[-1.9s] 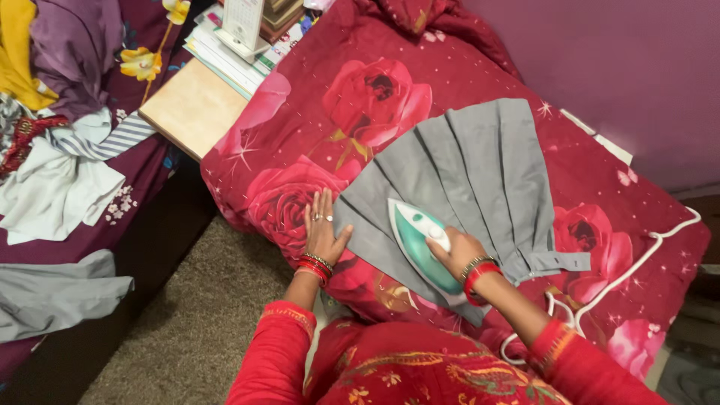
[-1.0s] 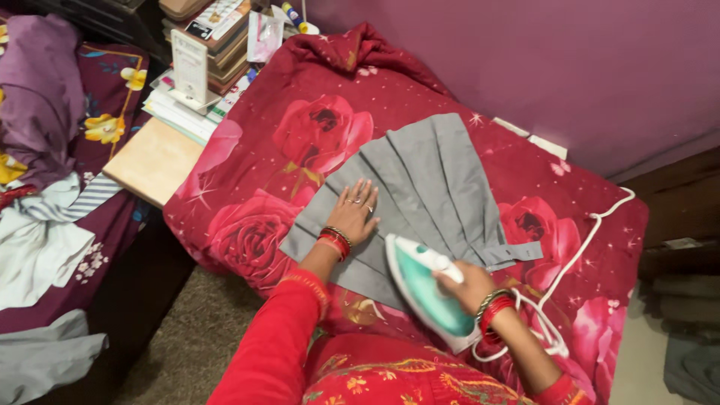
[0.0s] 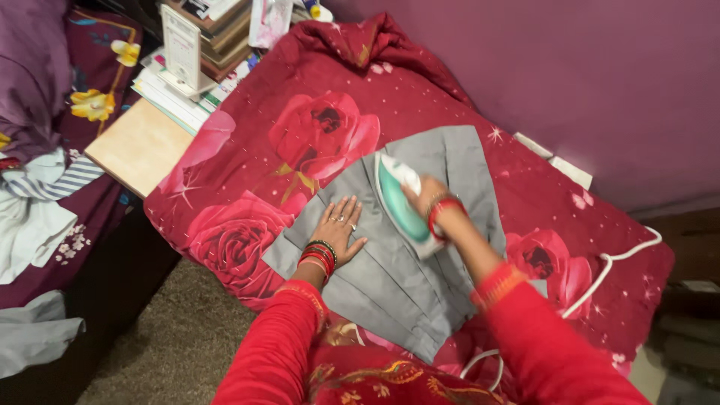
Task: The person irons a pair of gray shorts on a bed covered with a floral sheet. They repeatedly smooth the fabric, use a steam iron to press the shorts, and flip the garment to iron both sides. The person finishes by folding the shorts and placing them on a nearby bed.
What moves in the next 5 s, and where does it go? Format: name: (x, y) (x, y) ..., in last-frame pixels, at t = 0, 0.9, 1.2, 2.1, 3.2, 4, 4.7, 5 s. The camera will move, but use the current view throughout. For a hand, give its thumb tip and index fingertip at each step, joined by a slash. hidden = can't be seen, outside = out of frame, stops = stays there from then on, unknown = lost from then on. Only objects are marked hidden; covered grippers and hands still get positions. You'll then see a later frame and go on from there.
teal and white steam iron: (405, 204) (399, 254) (447, 284) (438, 212) (443, 235) (445, 270) (501, 254) (495, 256)
left hand: (365, 240)/(358, 203) (341, 200)/(328, 169) (393, 199)/(387, 162) (382, 189)/(380, 158) (376, 190)/(371, 154) (422, 198)/(429, 183) (450, 204)/(467, 196) (448, 194)/(452, 194)
right hand: (403, 188)/(418, 188) (397, 237)/(412, 237) (454, 265)/(463, 276) (440, 197)/(448, 199) (449, 221)/(459, 231) (447, 265)/(465, 273) (509, 243)/(523, 259) (502, 248)/(519, 261)

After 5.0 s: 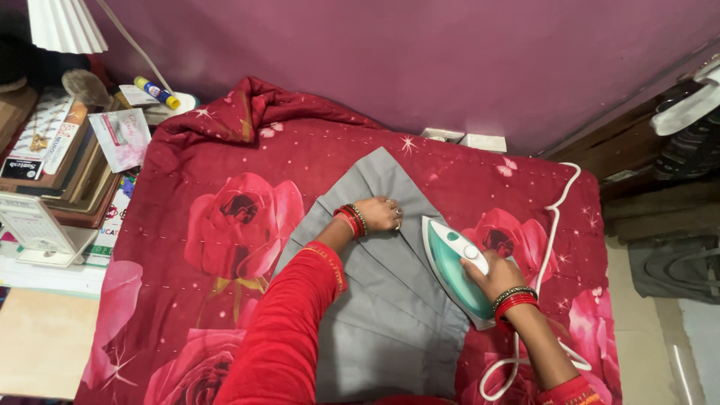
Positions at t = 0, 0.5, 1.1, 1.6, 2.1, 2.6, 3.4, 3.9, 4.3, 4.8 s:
teal and white steam iron: (459, 270) (446, 263) (397, 218) (376, 198) (367, 186) (400, 287) (393, 333) (314, 282) (365, 369) (302, 345)
left hand: (389, 221)/(393, 218) (374, 191)/(375, 185) (343, 203)/(342, 195) (313, 234)/(279, 206) (273, 253)/(236, 227) (274, 256)/(235, 229) (257, 353)/(227, 325) (247, 358)/(227, 334) (245, 373)/(226, 350) (233, 380)/(213, 359)
right hand: (463, 262)/(481, 263) (449, 252)/(467, 254) (398, 204)/(417, 202) (372, 179)/(389, 172) (364, 167)/(383, 163) (400, 274)/(417, 266) (392, 328)/(413, 319) (304, 273)/(321, 261) (362, 367)/(380, 353) (291, 339)/(311, 317)

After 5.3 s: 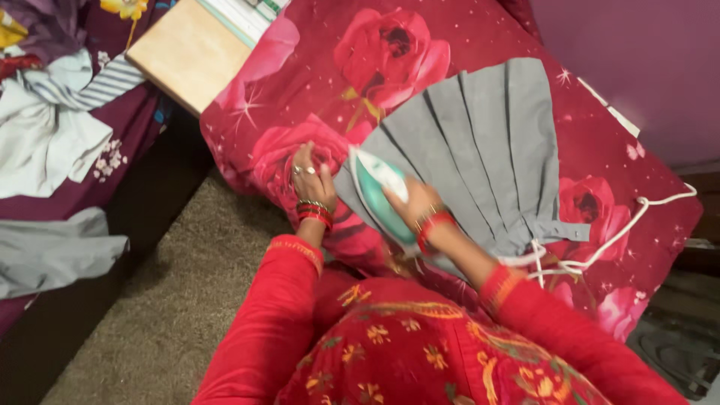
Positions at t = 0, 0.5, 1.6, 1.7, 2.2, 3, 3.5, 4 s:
teal and white steam iron: (384, 197) (386, 256) (432, 230) (416, 215) (372, 186) (603, 349) (665, 314) (687, 315)
left hand: (325, 167)/(311, 148) (303, 214)/(311, 213) (356, 217)/(333, 182) (355, 217)/(333, 181) (354, 213)/(319, 180) (443, 222)/(445, 182) (441, 222)/(443, 183) unknown
right hand: (387, 192)/(402, 190) (384, 228)/(400, 218) (429, 205)/(444, 204) (415, 193)/(430, 192) (365, 158)/(382, 151) (600, 345)/(601, 353) (684, 318)/(673, 326) (623, 297)/(654, 304)

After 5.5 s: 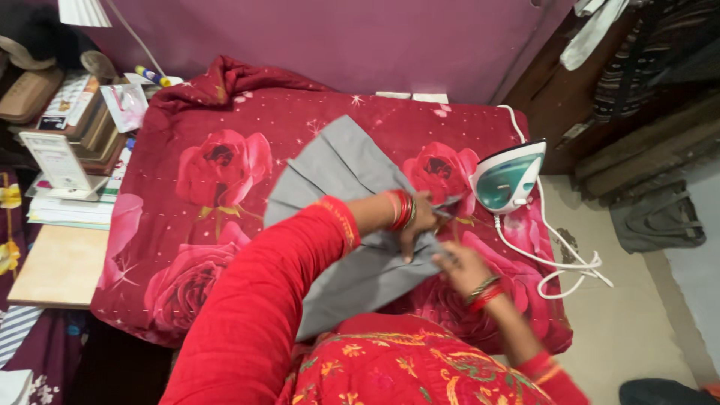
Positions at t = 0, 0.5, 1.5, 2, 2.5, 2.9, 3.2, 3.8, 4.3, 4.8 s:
gray pleated skirt: (354, 231) (422, 190) (284, 55) (331, 196) (327, 208) (334, 214) (333, 212) (329, 209) (317, 203) (317, 203)
left hand: (402, 258)/(426, 235) (356, 115)/(369, 99) outside (330, 276)/(331, 266) (343, 321)/(338, 299) (254, 215)/(245, 230) (233, 212)/(231, 217) (222, 206)/(214, 211) (264, 237)/(251, 205) (275, 188)/(255, 157)
right hand: (434, 258)/(434, 252) (480, 144)/(480, 135) (383, 6)/(383, 8) (415, 238)/(410, 233) (415, 261)/(416, 257) (351, 318)/(326, 302) (351, 323)/(329, 309) (352, 328)/(328, 309) (354, 332)/(331, 312) (368, 288)/(348, 270)

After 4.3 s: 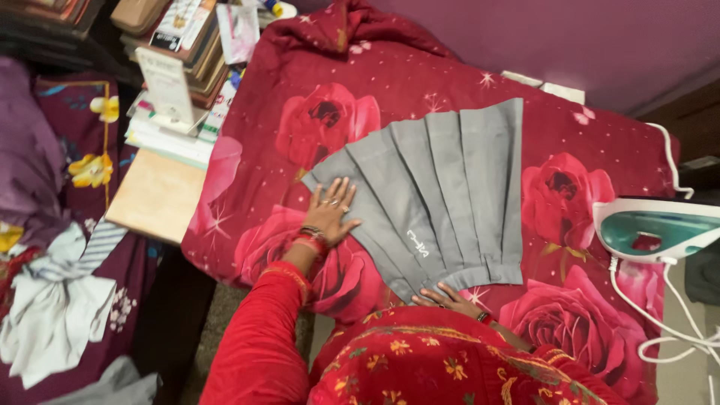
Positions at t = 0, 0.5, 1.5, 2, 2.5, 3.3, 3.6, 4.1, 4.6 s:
teal and white steam iron: (655, 230) (655, 230) (655, 230) (655, 230) (665, 219) (529, 212) (498, 149) (521, 205) (496, 128)
left hand: (364, 221)/(357, 183) (392, 174)/(378, 133) (509, 153)/(519, 117) (499, 156)/(513, 115) (497, 316)/(513, 277) (492, 315)/(496, 276) (489, 313)/(493, 276) (486, 309)/(491, 277) (485, 308)/(490, 277)
right hand: (432, 336)/(414, 311) (458, 297)/(445, 276) (466, 267)/(491, 233) (472, 267)/(490, 233) (635, 243)/(643, 238) (533, 197)/(540, 207) (502, 132)/(518, 134) (523, 192)/(536, 193) (499, 106)/(516, 105)

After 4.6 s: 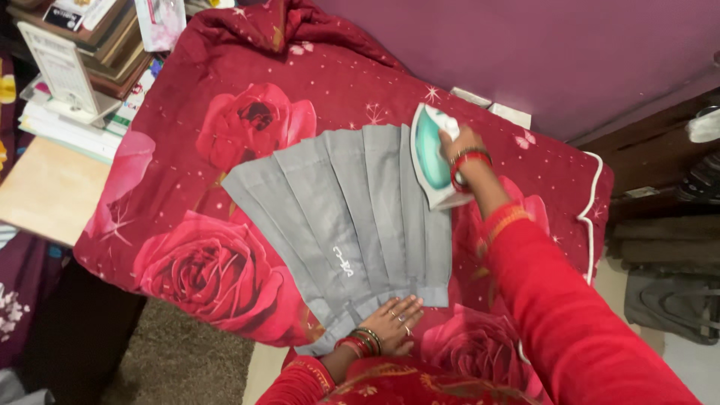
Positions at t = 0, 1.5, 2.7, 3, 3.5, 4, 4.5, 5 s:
teal and white steam iron: (435, 155) (397, 281) (329, 218) (312, 157) (299, 284) (259, 191) (265, 315) (258, 294)
left hand: (411, 343)/(419, 309) (369, 346)/(379, 314) (289, 267)/(263, 234) (286, 267)/(260, 236) (269, 264)/(241, 239) (257, 263)/(232, 242) (253, 244)/(250, 242) (251, 178)/(244, 178)
right hand: (440, 133)/(458, 133) (408, 261)/(424, 258) (347, 204)/(365, 201) (317, 129)/(337, 128) (333, 265)/(351, 262) (269, 168)/(289, 164) (316, 284)/(334, 283) (313, 284)/(327, 281)

